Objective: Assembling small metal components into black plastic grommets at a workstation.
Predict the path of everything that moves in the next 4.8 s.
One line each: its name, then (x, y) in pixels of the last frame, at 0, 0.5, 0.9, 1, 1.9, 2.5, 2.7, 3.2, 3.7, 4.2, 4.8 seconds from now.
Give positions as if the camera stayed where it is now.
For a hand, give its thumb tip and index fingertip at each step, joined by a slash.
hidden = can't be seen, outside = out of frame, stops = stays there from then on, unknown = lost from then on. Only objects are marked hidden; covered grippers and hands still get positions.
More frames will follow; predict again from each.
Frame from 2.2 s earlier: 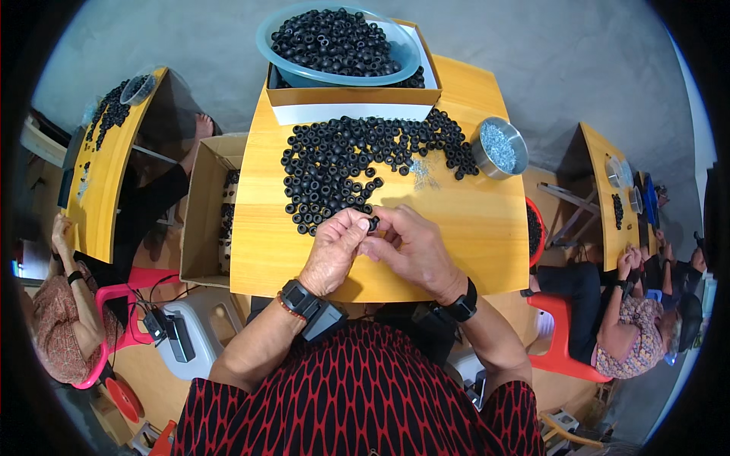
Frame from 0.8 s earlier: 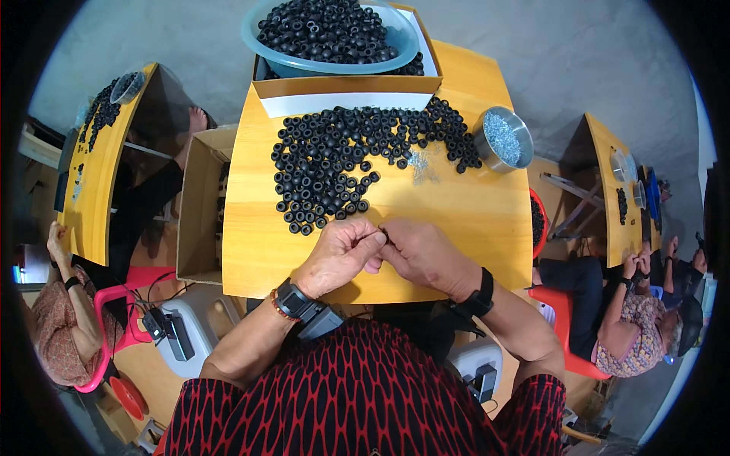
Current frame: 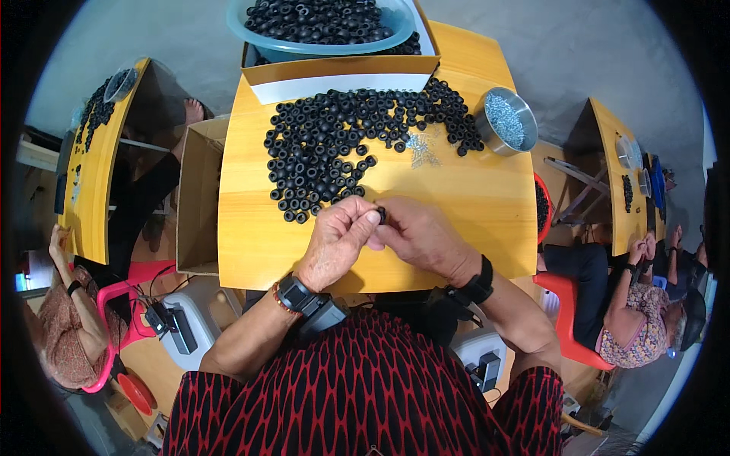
black plastic grommet: (380, 214) (242, 204) hidden hidden hidden hidden hidden hidden hidden hidden hidden
black plastic grommet: (399, 146) (399, 146) (389, 164) (391, 173) (373, 213) (368, 225) (366, 220) (376, 246) hidden hidden (334, 341)
small silver metal component: hidden hidden hidden hidden hidden hidden (384, 196) (381, 252) hidden hidden (340, 329)
left hand: (374, 213)/(379, 220) (239, 211)/(242, 201) (183, 204)/(173, 206) (185, 203)/(170, 197) (378, 219)/(378, 207) (370, 230)/(375, 214) (366, 225)/(367, 208) (374, 247)/(377, 234) (361, 294)/(362, 283) (355, 328)/(359, 321) (329, 331)/(340, 323)
right hand: (374, 231)/(383, 217) (414, 162)/(414, 153) (402, 170)/(399, 163) (403, 179)/(400, 171) (385, 223)/(387, 212) (412, 173)/(412, 173) (395, 202)/(396, 195) (390, 254)/(380, 244) (382, 312)/(378, 310) (373, 340)/(361, 340) (356, 332)/(346, 323)

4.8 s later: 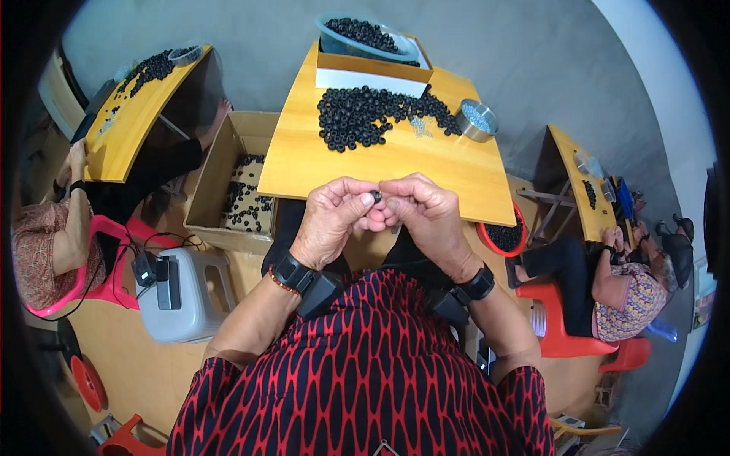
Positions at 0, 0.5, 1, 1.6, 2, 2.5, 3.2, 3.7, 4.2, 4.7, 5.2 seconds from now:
black plastic grommet: (375, 196) (358, 195) (337, 190) (334, 190) (344, 194) (369, 199) (381, 206) stops
small silver metal component: (378, 196) (355, 192) (336, 188) (334, 188) (344, 193) (371, 197) hidden hidden hidden hidden hidden
black plastic grommet: hidden hidden (398, 125) (397, 143) (396, 162) (393, 193) (391, 201) (385, 203) hidden hidden hidden
left hand: (370, 194)/(377, 193) (353, 194)/(359, 189) (335, 188)/(335, 188) (332, 189)/(333, 187) (341, 194)/(343, 191) (365, 198)/(366, 194) (380, 206)/(383, 204) (379, 208)/(381, 204) (377, 212)/(379, 208) stops
right hand: (390, 201)/(383, 190) (377, 196)/(367, 184) (404, 126)/(401, 123) (402, 155)/(405, 152) (395, 164)/(399, 162) (400, 192)/(392, 186) (398, 203)/(393, 196) (391, 206)/(387, 202) (388, 212)/(383, 206) (390, 212)/(381, 203) (391, 218)/(383, 203)

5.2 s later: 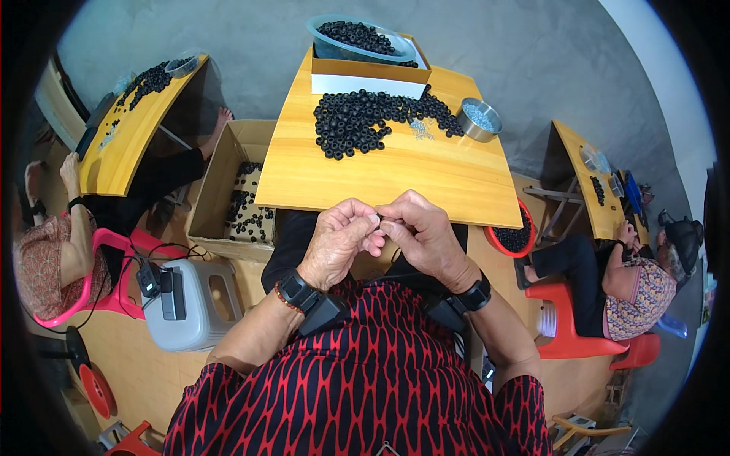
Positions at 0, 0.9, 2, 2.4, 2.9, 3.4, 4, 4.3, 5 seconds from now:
left hand: (372, 217)/(374, 218) (374, 218)/(380, 222) (369, 210)/(375, 213) (373, 213)/(378, 215) (373, 212)/(379, 217) (366, 211)/(377, 217) (359, 209)/(369, 215) (366, 206)/(378, 215) (370, 211)/(380, 216)
right hand: (390, 227)/(381, 211) (375, 235)/(393, 220) (384, 218)/(384, 208) (389, 216)/(387, 212) (381, 228)/(395, 219) (369, 227)/(387, 217) (364, 225)/(377, 216) (373, 225)/(389, 215) (380, 227)/(391, 208)

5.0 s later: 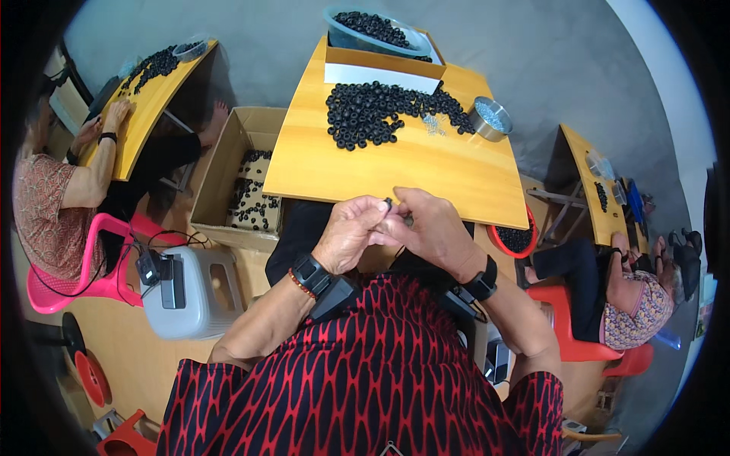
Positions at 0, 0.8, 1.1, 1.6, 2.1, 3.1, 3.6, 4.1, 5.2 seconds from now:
handful of black grommets: hidden hidden hidden hidden hidden hidden (385, 44) (391, 42) (425, 83)
left hand: (381, 204)/(392, 210) (243, 170)/(229, 170) (259, 171)/(245, 160) (311, 145)/(299, 121) (341, 146)/(315, 117) (349, 154)/(322, 120) (350, 158)/(321, 121) (349, 158)/(324, 121) (349, 152)/(320, 119)
right hand: (391, 221)/(403, 203) (423, 193)/(424, 189) (439, 180)/(438, 181) (439, 171)/(440, 165) (410, 38)/(417, 35) (370, 45)/(385, 37) (371, 45)/(383, 34) (381, 35)/(381, 32) (413, 72)/(411, 70)

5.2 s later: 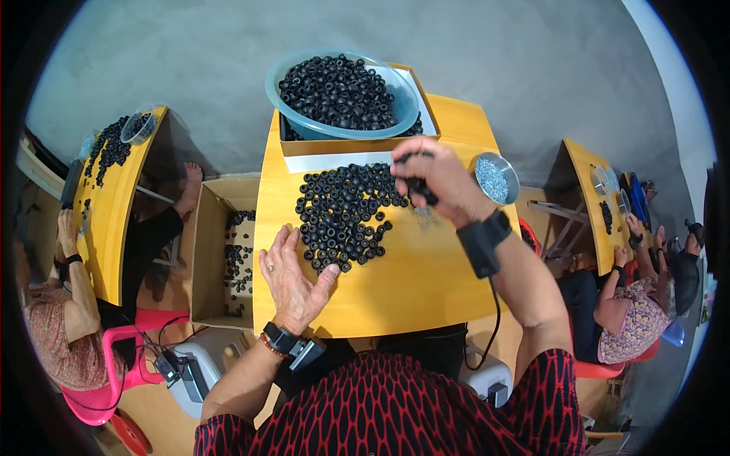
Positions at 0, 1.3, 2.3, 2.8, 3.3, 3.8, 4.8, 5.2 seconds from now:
handful of black grommets: (415, 179) (363, 231) hidden hidden hidden hidden hidden hidden
left hand: (334, 269)/(295, 232) (354, 265)/(316, 224) (371, 280)/(323, 221) unknown
right hand: (399, 166)/(396, 159) (368, 231)/(369, 210) (430, 208)/(388, 212) (418, 214)/(380, 212) (423, 211)/(383, 211) (394, 236)/(392, 217) (385, 98)/(388, 89) (353, 94)/(381, 101)

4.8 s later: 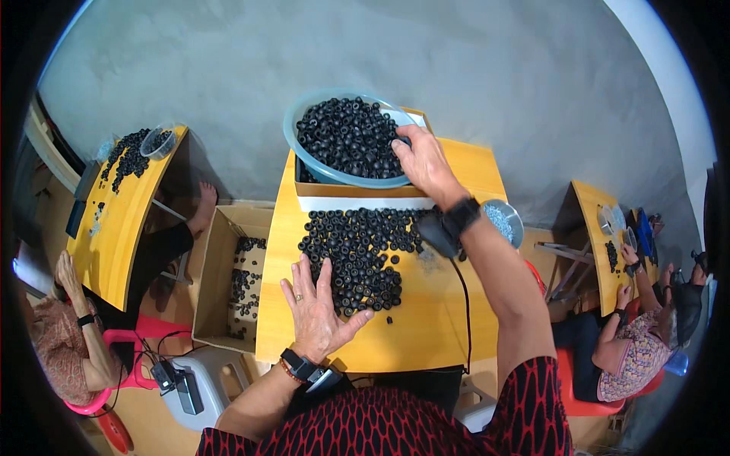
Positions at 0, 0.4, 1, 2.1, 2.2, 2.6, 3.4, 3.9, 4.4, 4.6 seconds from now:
handful of black grommets: hidden hidden hidden (369, 138) (369, 140) (372, 131) (389, 130) hidden hidden hidden
right hand: (394, 144)/(398, 135) (365, 137)/(391, 143) (355, 145)/(380, 129) (348, 132)/(365, 122) (348, 132)/(363, 120) (360, 114)/(363, 111) (373, 127)/(380, 128) (350, 132)/(376, 142) (343, 138)/(371, 135) (340, 141)/(366, 136)

